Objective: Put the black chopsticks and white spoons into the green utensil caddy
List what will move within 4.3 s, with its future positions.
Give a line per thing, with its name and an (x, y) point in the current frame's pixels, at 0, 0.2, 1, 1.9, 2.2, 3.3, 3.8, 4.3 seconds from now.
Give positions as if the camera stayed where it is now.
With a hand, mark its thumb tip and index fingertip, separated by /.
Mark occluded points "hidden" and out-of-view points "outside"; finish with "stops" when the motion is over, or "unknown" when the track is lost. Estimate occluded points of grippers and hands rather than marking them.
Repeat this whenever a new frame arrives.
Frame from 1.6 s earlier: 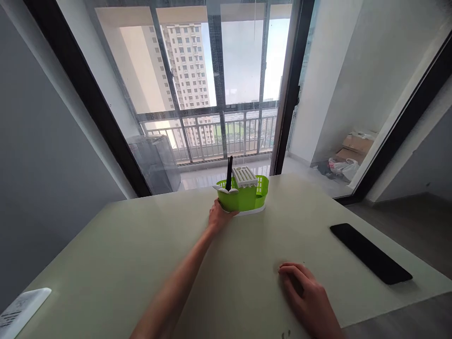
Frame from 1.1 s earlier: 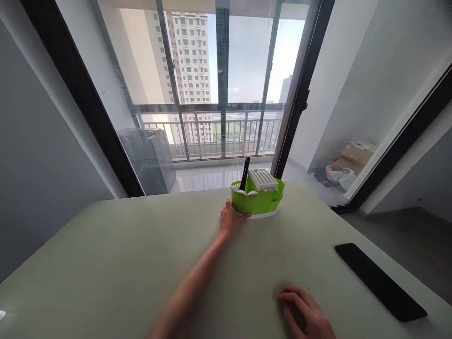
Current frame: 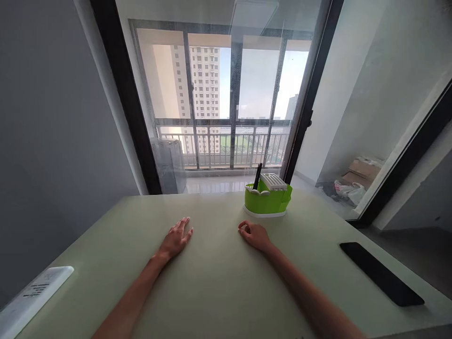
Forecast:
right hand: (242, 230)/(240, 229) (242, 230)/(240, 230) (243, 232)/(240, 231) (243, 232)/(240, 231) (243, 232)/(240, 232) (243, 232)/(241, 231) (243, 232)/(240, 231) (251, 222)/(250, 219)

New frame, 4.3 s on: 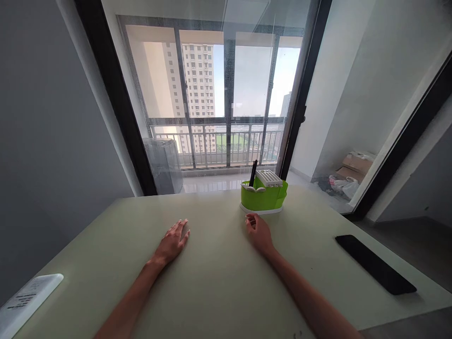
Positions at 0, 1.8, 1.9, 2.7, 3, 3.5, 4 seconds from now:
green utensil caddy: (263, 196) (260, 196) (257, 197) (236, 201) (224, 208) (214, 218) (214, 217)
bunch of black chopsticks: (253, 176) (249, 177) (247, 177) (226, 181) (212, 187) (200, 194) (200, 194)
bunch of white spoons: (252, 188) (247, 188) (245, 188) (219, 193) (206, 202) (189, 210) (188, 210)
left hand: (188, 232)/(188, 222) (189, 233)/(188, 222) (189, 233)/(188, 222) (189, 233)/(189, 222) (189, 233)/(189, 222) (188, 233)/(190, 223) (175, 212)/(181, 212)
right hand: (248, 221)/(246, 217) (263, 215)/(272, 201) unknown

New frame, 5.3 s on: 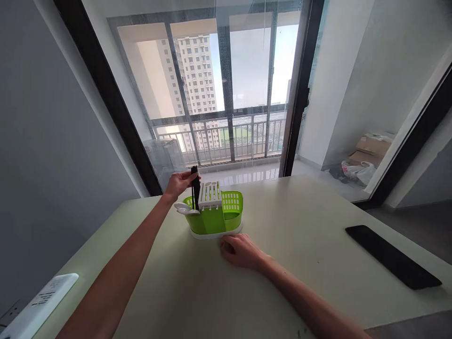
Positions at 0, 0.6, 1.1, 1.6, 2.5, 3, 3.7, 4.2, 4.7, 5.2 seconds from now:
bunch of black chopsticks: (195, 190) (154, 182) (121, 259) (112, 286) (108, 275) stops
bunch of white spoons: (186, 209) (186, 209) (186, 209) (186, 209) (186, 209) (186, 209) (190, 210) (194, 210) stops
left hand: (199, 174)/(199, 175) (131, 179)/(136, 175) (133, 223)/(132, 224) (139, 242)/(138, 247) (137, 224)/(124, 228) (177, 209)/(175, 188) (203, 218)/(198, 202) (206, 219)/(203, 209) (207, 219)/(205, 213) (204, 215)/(202, 212)

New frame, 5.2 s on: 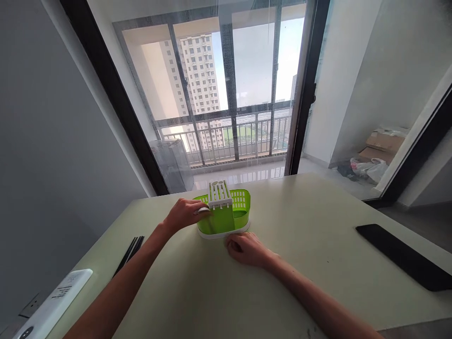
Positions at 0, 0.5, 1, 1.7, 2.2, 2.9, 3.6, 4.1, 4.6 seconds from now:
bunch of white spoons: (203, 209) (203, 210) (205, 212) (193, 202) (160, 204) (145, 255) (146, 258) (149, 255) (149, 255)
left hand: (210, 212)/(209, 210) (210, 213)/(206, 209) (210, 215)/(206, 211) (196, 195)/(189, 194) (162, 193)/(159, 203) (163, 238)/(146, 243) (165, 241)/(149, 243) (163, 232)/(150, 231) (235, 202)/(229, 183)

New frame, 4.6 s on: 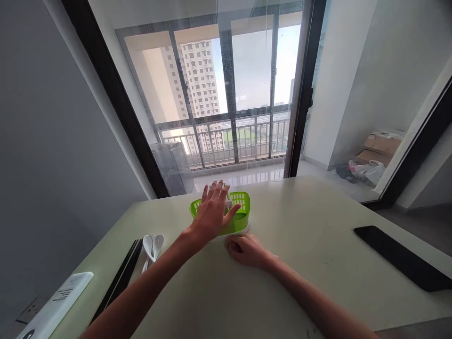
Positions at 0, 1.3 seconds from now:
green utensil caddy: (220, 216) (157, 209)
left hand: (235, 204)/(229, 186) (214, 223)/(215, 217)

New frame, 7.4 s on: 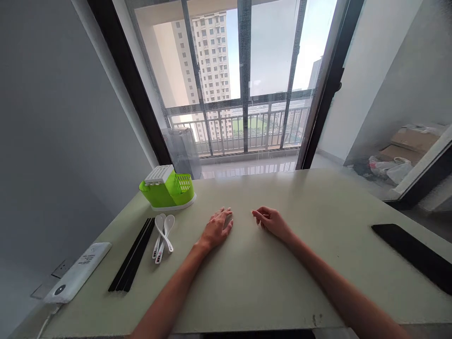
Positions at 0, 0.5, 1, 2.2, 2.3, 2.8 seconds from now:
right hand: (254, 212)/(257, 221) (255, 214)/(255, 220) (255, 215)/(253, 217) (265, 251)/(260, 256) (268, 254)/(263, 260) (268, 261)/(267, 265)

